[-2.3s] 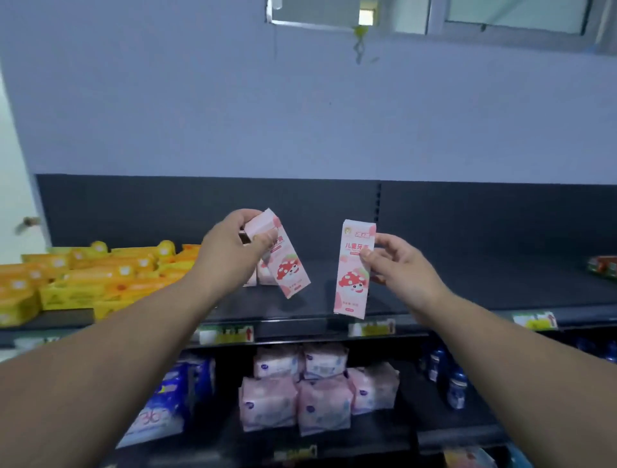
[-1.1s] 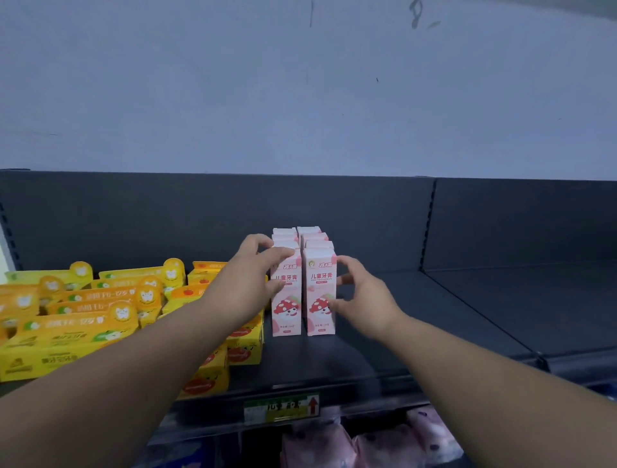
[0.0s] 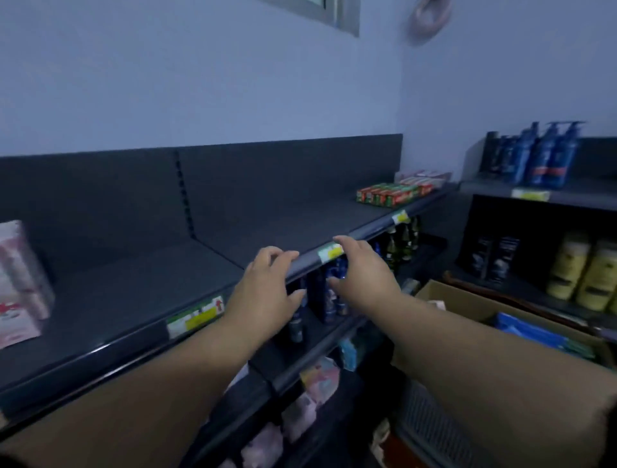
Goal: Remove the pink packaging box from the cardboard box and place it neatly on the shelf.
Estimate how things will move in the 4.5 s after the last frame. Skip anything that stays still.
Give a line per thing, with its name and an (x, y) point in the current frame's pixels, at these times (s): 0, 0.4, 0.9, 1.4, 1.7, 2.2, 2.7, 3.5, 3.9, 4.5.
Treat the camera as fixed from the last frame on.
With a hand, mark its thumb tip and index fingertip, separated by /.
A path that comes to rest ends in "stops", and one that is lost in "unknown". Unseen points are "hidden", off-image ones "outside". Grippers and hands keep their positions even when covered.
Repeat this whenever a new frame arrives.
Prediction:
pink children's toothpaste box: (438, 306) (438, 306) (438, 306) (438, 306) (447, 312) (460, 298) (469, 303) (475, 313) (492, 282) (465, 277)
pink children's toothpaste box: hidden hidden (454, 354) (454, 354) (454, 354) (454, 354) (457, 356) (454, 352) (457, 308) (429, 293)
left hand: (306, 284)/(297, 245) (475, 311)/(460, 275) (461, 318)/(454, 299) (446, 312)/(454, 296) (440, 308)/(448, 301) (451, 300)/(464, 290) (445, 343)/(444, 334) (451, 353)/(450, 344) (454, 314)/(449, 305) (423, 307)/(415, 301)
right hand: (327, 274)/(335, 234) (526, 315)/(527, 274) (523, 339)/(524, 308) (476, 331)/(475, 310) (470, 329)/(470, 309) (461, 318)/(466, 298) (470, 313)/(472, 300) (474, 324)/(476, 311) (485, 293)/(490, 285) (448, 276)/(450, 263)

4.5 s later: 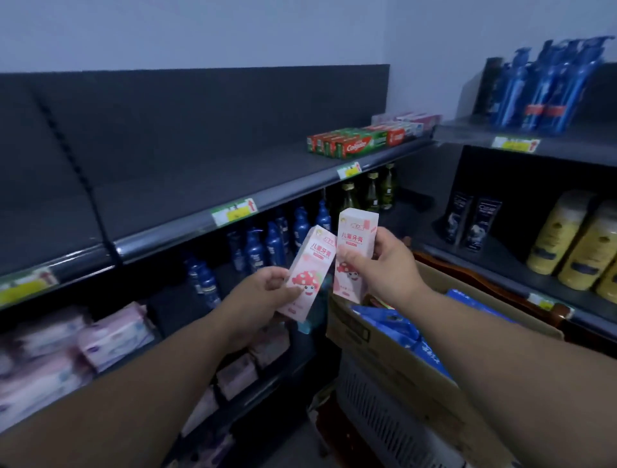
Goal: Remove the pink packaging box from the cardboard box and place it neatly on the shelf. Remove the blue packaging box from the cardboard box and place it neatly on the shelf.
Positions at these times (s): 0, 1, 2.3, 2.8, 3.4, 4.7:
pink children's toothpaste box: (354, 255) outside outside outside hidden hidden
pink children's toothpaste box: (308, 273) outside outside outside hidden hidden
left hand: (300, 290)/(298, 280) outside outside outside (123, 352)/(120, 276) (430, 356)/(429, 338)
right hand: (342, 251)/(352, 234) outside outside outside (182, 328)/(205, 264) (482, 365)/(490, 346)

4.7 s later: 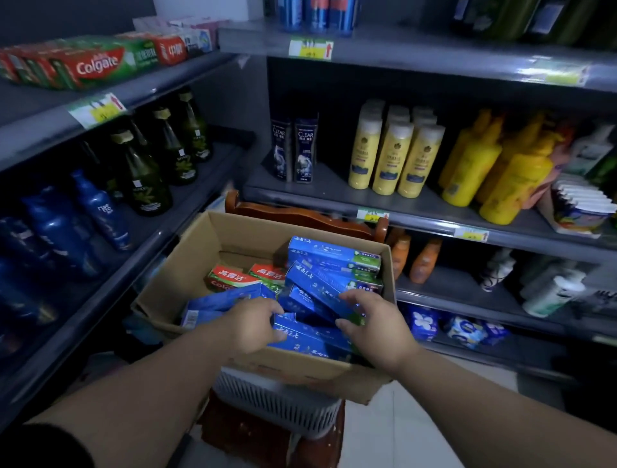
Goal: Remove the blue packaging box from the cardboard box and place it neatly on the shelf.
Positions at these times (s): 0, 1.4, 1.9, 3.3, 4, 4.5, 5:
blue toothpaste box with green end: (323, 290) (329, 303) (297, 283) hidden hidden outside outside
blue toothpaste box with green end: (334, 256) (324, 240) (346, 219) outside outside hidden hidden
left hand: (287, 332)/(282, 307) (301, 297)/(308, 256) (260, 240)/(259, 245) unknown
right hand: (337, 320)/(339, 294) (347, 261)/(354, 232) (362, 250)/(380, 223) outside outside outside outside

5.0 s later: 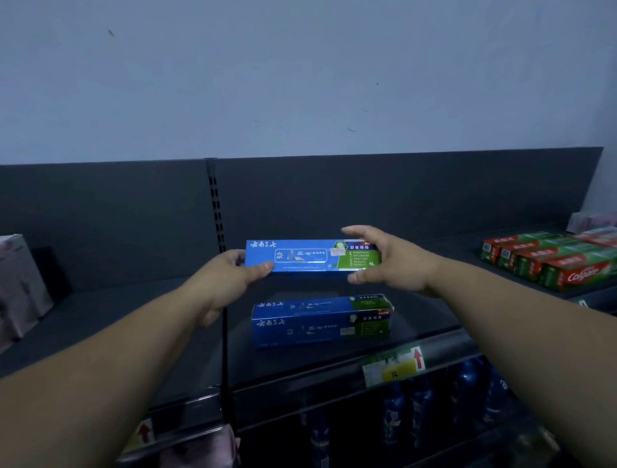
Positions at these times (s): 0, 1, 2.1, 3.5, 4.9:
blue toothpaste box with green end: (312, 256) (319, 293) stops
left hand: (274, 266)/(270, 264) (283, 337)/(272, 282) outside/(543, 429) outside outside
right hand: (350, 282)/(340, 233) (376, 337)/(357, 279) outside outside unknown

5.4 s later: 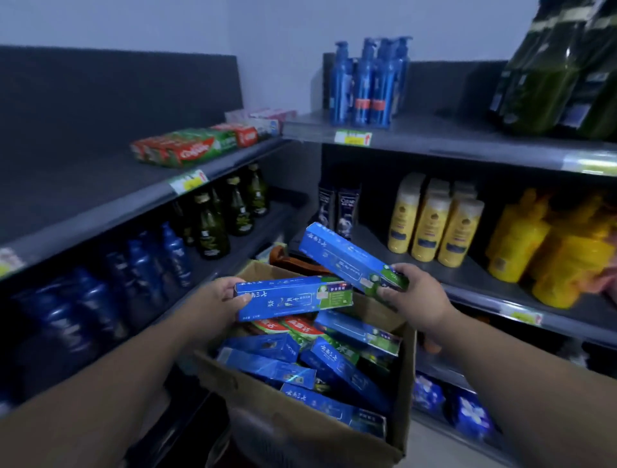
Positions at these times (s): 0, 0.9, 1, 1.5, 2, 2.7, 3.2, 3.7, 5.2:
blue toothpaste box with green end: (293, 297) outside outside outside outside stops
blue toothpaste box with green end: (352, 259) outside outside outside outside outside outside stops
shiny blue toothpaste box: (261, 346) (261, 346) (261, 346) (261, 346) (261, 346) (261, 346) (261, 346) (261, 346) (277, 322)
shiny blue toothpaste box: (345, 374) (345, 374) (345, 374) (345, 374) (345, 374) (345, 374) (345, 374) (345, 374) (343, 345)
left hand: (248, 298)/(253, 291) outside outside outside outside outside outside (230, 318)/(226, 280) (278, 320)/(279, 297)
right hand: (377, 288)/(385, 272) outside outside outside outside outside outside (307, 305)/(313, 274) (335, 338)/(340, 322)

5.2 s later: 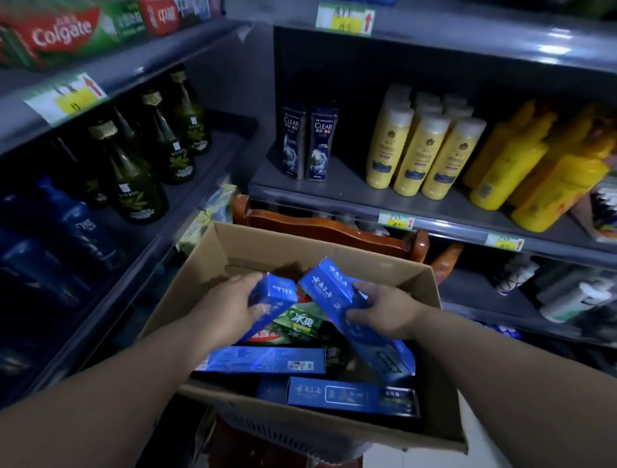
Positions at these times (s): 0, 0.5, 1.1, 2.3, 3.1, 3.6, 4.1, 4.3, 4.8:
shiny blue toothpaste box: (267, 303) (235, 302) hidden hidden hidden hidden hidden hidden hidden
shiny blue toothpaste box: (357, 318) (345, 283) hidden hidden hidden hidden hidden hidden hidden
left hand: (270, 303)/(262, 270) (196, 248)/(176, 228) unknown
right hand: (347, 313)/(345, 289) (333, 268)/(323, 246) unknown

